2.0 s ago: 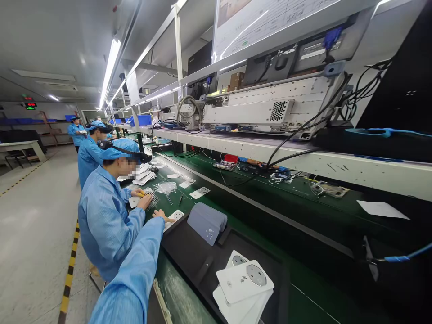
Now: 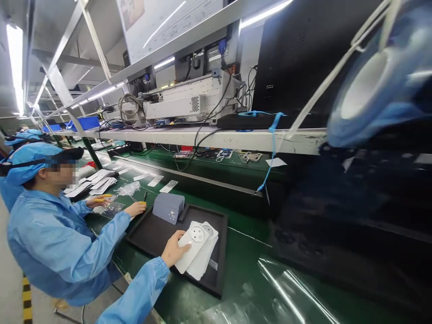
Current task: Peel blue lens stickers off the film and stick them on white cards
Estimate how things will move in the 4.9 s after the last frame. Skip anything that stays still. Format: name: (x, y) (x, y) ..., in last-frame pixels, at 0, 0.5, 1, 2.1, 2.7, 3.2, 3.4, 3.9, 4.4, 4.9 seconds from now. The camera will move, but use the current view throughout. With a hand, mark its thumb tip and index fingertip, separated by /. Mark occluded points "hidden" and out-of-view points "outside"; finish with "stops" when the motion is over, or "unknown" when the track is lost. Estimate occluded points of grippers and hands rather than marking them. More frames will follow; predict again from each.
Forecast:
white phone-shaped card: (191, 246) (202, 249) stops
long clear sticker film strip: (294, 288) (294, 288) (289, 292) (288, 291) outside (300, 323) (284, 307) (288, 295) (285, 309) (314, 305)
left hand: (188, 245)/(187, 235) (202, 241)/(196, 230) outside/(234, 288) outside/(189, 323) outside unknown

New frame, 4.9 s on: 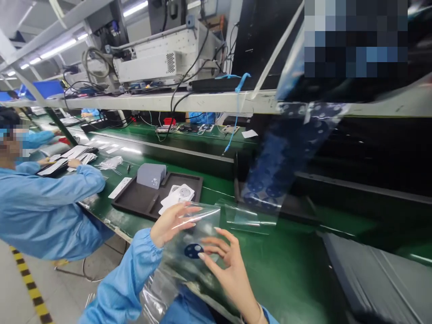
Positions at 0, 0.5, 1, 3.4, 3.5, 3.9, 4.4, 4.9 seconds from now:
round blue lens sticker: (194, 251) (211, 238) (222, 245) (249, 241) (257, 250) (259, 257) (260, 258) (262, 258)
long clear sticker film strip: (250, 219) (251, 214) (248, 212) (262, 206) stops
left hand: (186, 200)/(191, 204) (204, 226)/(207, 238) (217, 237)/(224, 244) (253, 230)/(254, 238) (261, 243)/(264, 251) (268, 248)/(264, 262) (270, 254)/(268, 267) (271, 254)/(275, 263)
right hand: (203, 254)/(215, 233) (225, 239)/(230, 226) (231, 244)/(225, 236) (294, 267)/(293, 266) (290, 264)/(287, 258) unknown

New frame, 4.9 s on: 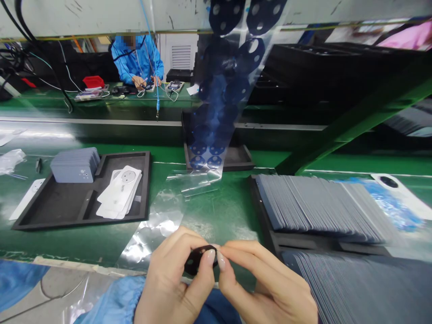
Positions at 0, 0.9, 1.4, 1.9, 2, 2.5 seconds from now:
round blue lens sticker: (200, 259) (200, 259) (199, 263) (196, 269) stops
left hand: (210, 250)/(215, 261) (210, 250)/(212, 262) (207, 253)/(212, 269) (205, 260)/(207, 277) (206, 261)/(206, 278) (202, 258)/(205, 271)
right hand: (220, 257)/(214, 258) (217, 257)/(214, 264) (216, 260)/(218, 273) (217, 267)/(213, 274) (215, 268)/(213, 276) (210, 264)/(208, 270)

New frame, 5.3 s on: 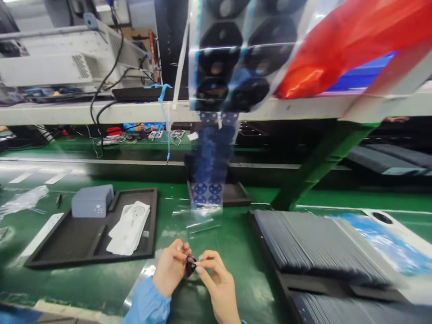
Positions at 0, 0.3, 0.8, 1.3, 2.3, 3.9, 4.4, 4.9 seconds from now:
round blue lens sticker: (190, 265) (194, 238) (168, 244) (171, 243) (174, 238) (274, 121) (276, 120) (263, 161)
right hand: (199, 266)/(198, 269) (207, 243)/(202, 241) (180, 234)/(173, 240) (177, 237)/(173, 241) (175, 233)/(177, 236) (284, 110)/(280, 117) (287, 107)/(286, 116) (301, 148)/(282, 159)

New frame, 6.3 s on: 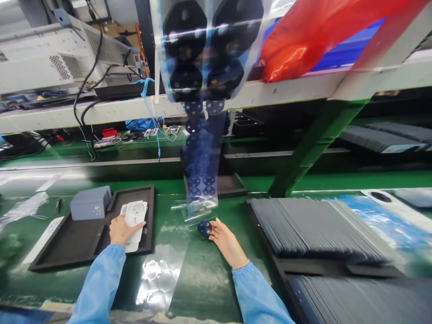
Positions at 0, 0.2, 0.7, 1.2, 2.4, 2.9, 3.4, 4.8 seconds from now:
white phone-shaped card: (134, 224) (135, 224) (126, 226) (121, 227) (208, 214) (206, 218) stops
round blue lens sticker: (205, 229) (208, 231) (207, 231) (207, 234) (213, 197) (213, 200) stops
left hand: (143, 221)/(125, 217) (137, 221)/(124, 217) (122, 220)/(118, 216) (114, 220)/(112, 220) (203, 200)/(204, 192) (203, 204)/(206, 194) stops
right hand: (216, 219)/(212, 224) (217, 221)/(214, 225) (216, 221)/(214, 226) (216, 223)/(215, 227) (214, 190)/(219, 194) (214, 193)/(219, 197) stops

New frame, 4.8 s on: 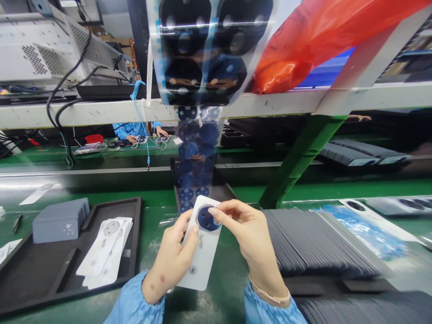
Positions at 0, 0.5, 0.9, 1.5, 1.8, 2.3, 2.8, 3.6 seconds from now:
white phone-shaped card: (200, 244) (200, 244) (199, 246) (204, 243) (205, 247) (195, 244) (191, 257) (197, 250)
round blue lens sticker: (209, 219) (208, 217) (206, 220) (203, 219) (202, 219) (193, 216) (192, 224) (195, 223)
left hand: (198, 225)/(201, 212) (197, 224)/(201, 210) (199, 224)/(200, 215) (203, 222)/(191, 225) (204, 223)/(188, 224) (188, 214)/(179, 221) (192, 219)/(178, 227) (190, 215)/(183, 225)
right hand: (210, 210)/(215, 213) (209, 210)/(214, 213) (207, 210)/(212, 215) (199, 211)/(219, 188) (205, 206)/(203, 206) (201, 221)/(193, 197) (202, 225)/(189, 211) (194, 216)/(195, 215)

